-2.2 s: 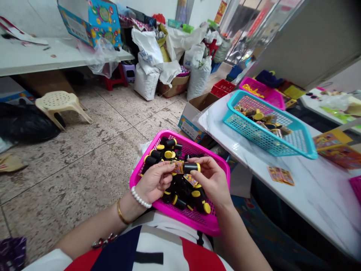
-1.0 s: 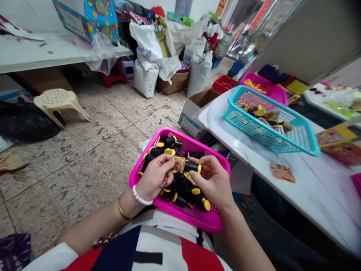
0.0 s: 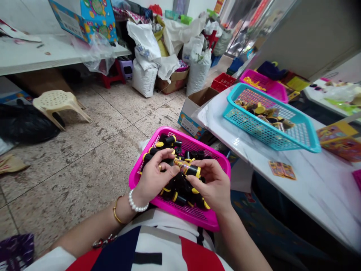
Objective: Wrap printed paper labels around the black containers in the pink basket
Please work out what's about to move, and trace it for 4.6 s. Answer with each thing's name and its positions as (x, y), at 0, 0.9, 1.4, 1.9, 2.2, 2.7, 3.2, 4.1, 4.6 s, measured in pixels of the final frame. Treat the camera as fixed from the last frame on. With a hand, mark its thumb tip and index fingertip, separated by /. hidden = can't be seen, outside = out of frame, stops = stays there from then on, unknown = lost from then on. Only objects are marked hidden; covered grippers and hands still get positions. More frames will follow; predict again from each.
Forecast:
black container with yellow lid: (192, 171) (187, 174) (188, 173) (189, 184) (191, 185) hidden hidden hidden hidden
printed paper label: (181, 166) (184, 173) (186, 173) (188, 183) (190, 182) hidden hidden hidden hidden
printed paper label: (191, 176) (191, 176) (191, 176) (191, 176) (191, 176) (191, 176) (192, 176) (189, 175) (181, 170)
left hand: (180, 166)/(176, 153) (189, 176)/(189, 168) (189, 177)/(189, 170) (188, 170)/(186, 181) (190, 168)/(187, 179) (183, 181)/(184, 186) (185, 180)/(183, 184) (183, 172)/(185, 175) (182, 173)/(181, 173)
right hand: (187, 175)/(195, 167) (191, 181)/(193, 168) (190, 181)/(193, 174) (196, 185)/(199, 182) (192, 194)/(193, 183) (248, 127)/(250, 120) (197, 174)/(196, 177) (196, 172)/(196, 187) (186, 176)/(184, 182)

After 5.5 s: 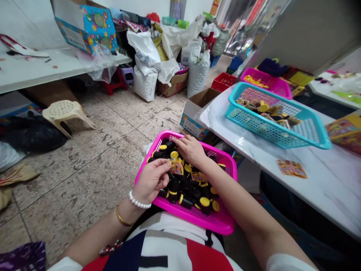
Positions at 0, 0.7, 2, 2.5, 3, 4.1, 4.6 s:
black container with yellow lid: hidden hidden (194, 173) (195, 176) (196, 177) (197, 179) (196, 181)
printed paper label: (177, 167) (179, 170) (185, 168) (186, 170) (193, 175) (197, 178) (196, 180)
left hand: (173, 164)/(170, 166) (177, 166)/(173, 167) (183, 165)/(180, 165) (190, 172)/(189, 167) (193, 173)/(194, 170) (197, 171)/(191, 178) (198, 169)/(192, 178)
right hand: (178, 148)/(172, 140) (177, 153)/(169, 143) (193, 178)/(192, 166) (195, 182)/(195, 168) (203, 185)/(202, 176) (201, 183)/(204, 179) (202, 183)/(205, 182)

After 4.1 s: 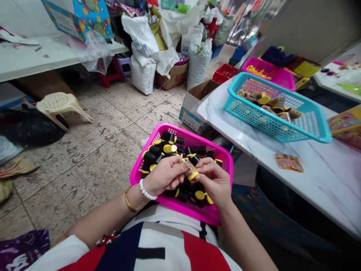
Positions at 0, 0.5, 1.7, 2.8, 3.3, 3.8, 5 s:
printed paper label: (195, 171) (195, 171) (195, 171) (193, 175) (191, 173) (191, 172) (171, 156)
left hand: (191, 164)/(186, 170) (192, 161)/(187, 170) (182, 179)/(182, 181) (190, 171)/(187, 176) (184, 168)/(188, 172) (188, 174)/(186, 177) (169, 156)/(167, 156)
right hand: (195, 175)/(198, 172) (197, 176)/(199, 175) (202, 161)/(198, 159) (195, 173)/(191, 171) (197, 171)/(196, 181) (192, 176)/(192, 187) (195, 161)/(195, 151)

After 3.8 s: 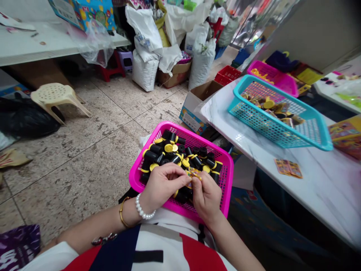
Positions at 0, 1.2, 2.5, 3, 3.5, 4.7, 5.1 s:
black container with yellow lid: hidden (195, 157) (195, 169) (189, 170) (190, 173) hidden hidden
printed paper label: (193, 174) (174, 157) (184, 162) (185, 169) (188, 173) hidden hidden
left hand: (192, 176)/(189, 179) (172, 156)/(169, 156) (178, 163)/(175, 153) (189, 170)/(189, 161) (192, 168)/(190, 165) (185, 182)/(185, 186) (173, 160)/(173, 157)
right hand: (194, 177)/(194, 189) (198, 163)/(199, 153) (194, 176)/(200, 165) (197, 179)/(197, 167) (196, 181)/(197, 162) unknown

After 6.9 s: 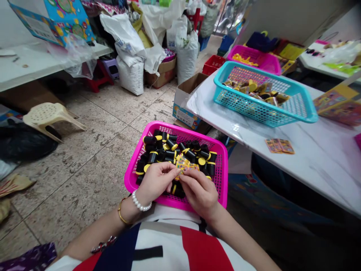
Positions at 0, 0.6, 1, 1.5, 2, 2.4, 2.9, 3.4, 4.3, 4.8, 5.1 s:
black container with yellow lid: hidden hidden hidden hidden hidden hidden hidden hidden (174, 161) (177, 166) (180, 168)
printed paper label: (182, 169) (180, 180) (178, 182) (175, 183) (182, 175) (180, 176) (176, 172) (157, 167) (160, 161) (163, 163) (166, 165)
left hand: (182, 168)/(179, 176) (179, 177)/(181, 171) (174, 174)/(174, 168) (172, 172)/(171, 169) (172, 167)/(173, 169) (172, 171)/(175, 171) (176, 175)/(176, 172) (160, 163)/(161, 165) (160, 158)/(161, 161) (160, 158)/(164, 161) (166, 160)/(166, 160)
right hand: (187, 182)/(182, 177) (183, 175)/(185, 170) (184, 172)/(184, 173) (181, 187)/(180, 184) (190, 170)/(191, 180) (189, 171)/(189, 179) (183, 175)/(183, 179) (185, 149)/(185, 152) (175, 164)/(173, 157) (178, 170)/(178, 161) (180, 172)/(181, 163)

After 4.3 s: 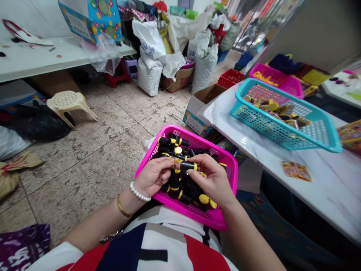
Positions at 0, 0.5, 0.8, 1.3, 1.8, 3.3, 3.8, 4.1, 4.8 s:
black container with yellow lid: (188, 166) (191, 171) (194, 174) (194, 172) (186, 174) (190, 180) (265, 103) hidden hidden
printed paper label: (177, 163) (179, 166) (183, 169) (184, 168) (181, 173) (189, 179) (263, 103) hidden hidden
left hand: (175, 161)/(175, 163) (175, 161)/(177, 164) (181, 164)/(180, 163) (182, 166)/(179, 167) (192, 178)/(192, 170) (191, 169)/(190, 177) (192, 192)/(191, 190) (189, 184)/(188, 186) (186, 168)/(185, 167)
right hand: (189, 169)/(188, 162) (190, 175)/(192, 167) (193, 177)/(196, 169) (192, 175)/(195, 168) (193, 181)/(192, 165) (192, 185)/(194, 179) (256, 118)/(263, 109) (190, 166)/(193, 171) (194, 172)/(195, 184)

